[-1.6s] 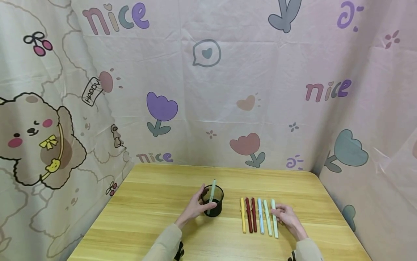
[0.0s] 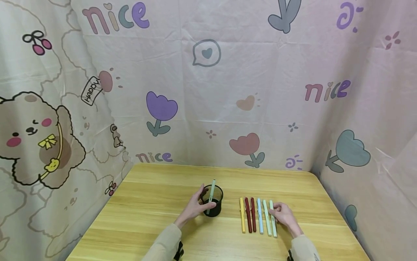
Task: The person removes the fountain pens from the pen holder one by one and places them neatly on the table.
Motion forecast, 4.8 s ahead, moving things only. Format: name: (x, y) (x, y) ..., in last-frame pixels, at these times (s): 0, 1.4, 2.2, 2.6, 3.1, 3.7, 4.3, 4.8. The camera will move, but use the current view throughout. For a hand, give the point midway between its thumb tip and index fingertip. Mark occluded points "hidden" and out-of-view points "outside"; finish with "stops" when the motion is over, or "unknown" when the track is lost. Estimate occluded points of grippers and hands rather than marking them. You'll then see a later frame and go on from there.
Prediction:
right hand: (269, 212) (269, 210) (268, 203) (258, 197) (239, 193) (221, 189) (211, 186) (209, 186)

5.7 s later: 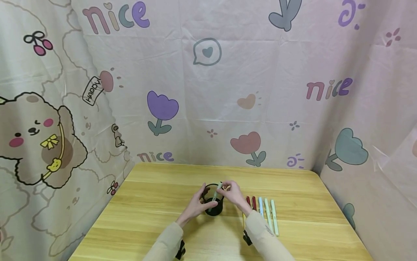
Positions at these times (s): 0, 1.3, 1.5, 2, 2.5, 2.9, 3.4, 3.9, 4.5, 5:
pale green fountain pen: (215, 196) (229, 187) (232, 184) (239, 185) (248, 190) (259, 196) (268, 203) (277, 211) (282, 215) (283, 217)
right hand: (214, 192) (231, 179) (234, 178) (242, 177) (250, 180) (255, 186) (265, 194) (272, 201) (277, 204) (280, 208)

